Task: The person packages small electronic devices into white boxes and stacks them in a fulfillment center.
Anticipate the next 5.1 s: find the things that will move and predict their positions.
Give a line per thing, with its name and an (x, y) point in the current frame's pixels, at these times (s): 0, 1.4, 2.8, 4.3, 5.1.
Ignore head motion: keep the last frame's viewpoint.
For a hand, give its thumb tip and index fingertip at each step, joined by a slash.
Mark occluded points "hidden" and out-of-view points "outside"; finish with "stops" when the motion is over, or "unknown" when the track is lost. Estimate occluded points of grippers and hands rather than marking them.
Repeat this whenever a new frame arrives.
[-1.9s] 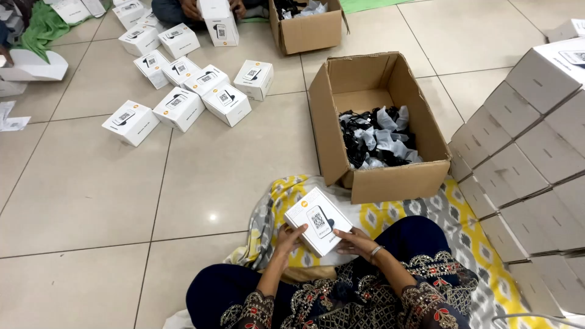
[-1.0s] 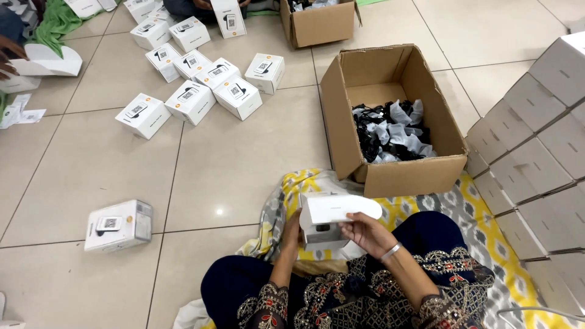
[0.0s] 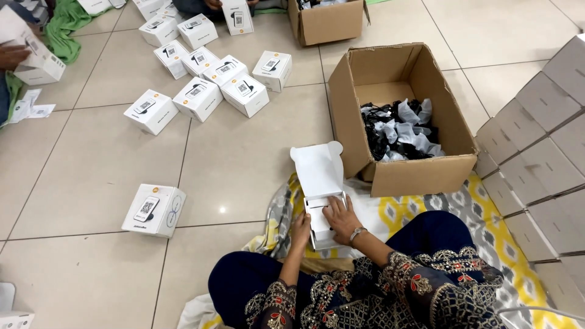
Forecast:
white product box with QR code picture: (326, 216) (329, 214) (327, 210) (332, 203) (335, 206)
left hand: (309, 213)/(308, 208) (309, 208)/(311, 206) (304, 205)/(313, 209) (324, 219)/(317, 209) (380, 159)/(374, 143)
right hand: (337, 236)/(327, 209) (336, 230)/(319, 196) (337, 226)/(325, 208) (345, 224)/(327, 222) (382, 139)/(387, 123)

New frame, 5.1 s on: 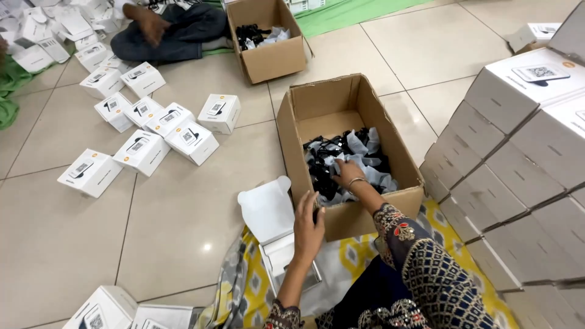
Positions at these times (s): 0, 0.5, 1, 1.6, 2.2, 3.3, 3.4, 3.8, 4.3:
black adapter in translucent white wrap: hidden (351, 167) (295, 237) (260, 259) (276, 273) (284, 265) stops
coiled black cable: hidden hidden (313, 251) (280, 265) hidden hidden hidden hidden hidden
left hand: (323, 209)/(315, 192) (327, 212)/(324, 195) (280, 235)/(281, 226) (255, 259)/(253, 256) (264, 261)/(263, 256) (279, 272)/(276, 269) (279, 276)/(274, 267) (279, 278)/(268, 258) (280, 279)/(267, 259)
right hand: (334, 177)/(337, 159) (335, 177)/(334, 166) (319, 259)/(300, 240) (283, 261)/(273, 248) (284, 289)/(280, 268) (292, 276)/(283, 253) stops

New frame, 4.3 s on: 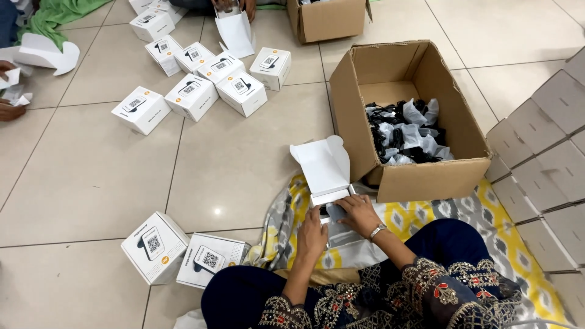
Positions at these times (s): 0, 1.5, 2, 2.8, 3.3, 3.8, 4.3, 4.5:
white product box with QR code picture: (335, 210) (333, 208) (333, 208) (336, 222) (334, 221) (335, 219) (336, 219) (331, 223)
left hand: (326, 225)/(315, 206) (330, 221)/(323, 226) (326, 227)/(316, 209) (329, 227)/(307, 206) (331, 227)/(307, 206) (323, 214)/(310, 207) (321, 214)/(305, 195) (307, 202)/(300, 200)
right hand: (339, 223)/(336, 203) (335, 217)/(335, 203) (332, 235)/(333, 204) (335, 222)/(338, 216) (340, 247)/(340, 192) (343, 230)/(335, 199) (343, 228)/(334, 204) (347, 226)/(331, 209)

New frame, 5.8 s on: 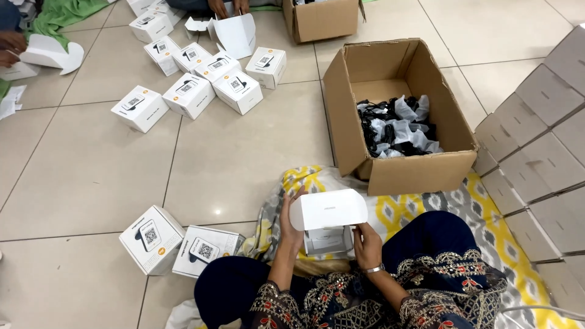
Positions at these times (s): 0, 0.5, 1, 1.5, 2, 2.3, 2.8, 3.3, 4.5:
white product box with QR code picture: (328, 224) (329, 227) (327, 234) (319, 233) (311, 218) (316, 209) (316, 208) (315, 204) outside
left hand: (284, 194)/(303, 187) (297, 197)/(299, 189) (310, 216)/(291, 207) (313, 216)/(293, 202) (298, 202)/(297, 199) (291, 196)/(296, 201) (287, 192)/(291, 195) (305, 214)/(293, 195) outside
right hand: (356, 228)/(355, 222) (358, 226)/(357, 213) (370, 211)/(350, 214) (336, 235)/(338, 215) (331, 214)/(330, 211) (350, 183)/(335, 187) (350, 178)/(336, 187) (337, 202)/(344, 197) outside

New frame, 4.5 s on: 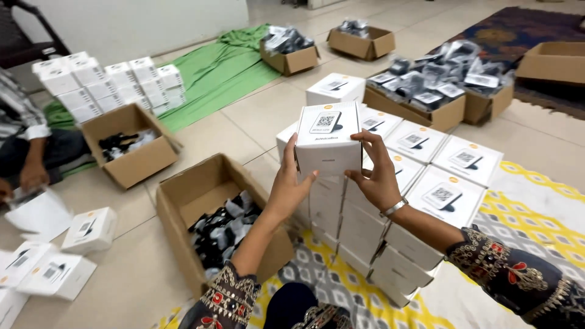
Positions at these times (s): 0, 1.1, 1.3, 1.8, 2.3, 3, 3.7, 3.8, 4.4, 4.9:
white product box with QR code picture: (329, 139) (365, 107) (363, 107) (363, 107) hidden hidden hidden hidden hidden hidden
left hand: (315, 173)/(293, 132) (309, 162)/(294, 133) (265, 183)/(250, 153) outside outside outside outside outside outside outside
right hand: (344, 173)/(353, 139) (354, 133)/(374, 97) (314, 164)/(325, 118) outside/(126, 313) outside outside outside/(202, 328) outside outside outside/(218, 322)

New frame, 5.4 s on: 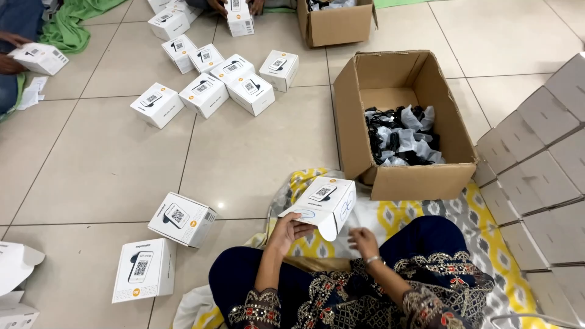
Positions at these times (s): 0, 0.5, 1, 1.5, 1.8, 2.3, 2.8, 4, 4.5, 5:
white product box with blue scribbles: (324, 205) (338, 211) (341, 214) (336, 213) (332, 214) (332, 214) (331, 213) (342, 214) stops
coiled black cable: hidden hidden hidden hidden hidden hidden hidden (389, 141) (390, 168) (341, 191)
black adapter in translucent white wrap: hidden hidden hidden hidden hidden hidden hidden hidden (409, 154) (419, 144)
left hand: (298, 213)/(307, 215) (337, 222)/(347, 222) (339, 214)/(352, 216) (322, 186)/(312, 171) (318, 227)/(305, 210) (329, 222)/(310, 208) (324, 220)/(312, 206) (380, 158)/(370, 142) (394, 172)/(389, 165) (343, 194)/(339, 186)
right hand: (351, 231)/(349, 232) (340, 248)/(336, 231) (346, 250)/(344, 246) (335, 247)/(333, 238) (341, 229)/(330, 199) (341, 232)/(329, 208) (341, 228)/(336, 223) (395, 140)/(390, 137) (413, 161)/(400, 151) (422, 144)/(428, 140)

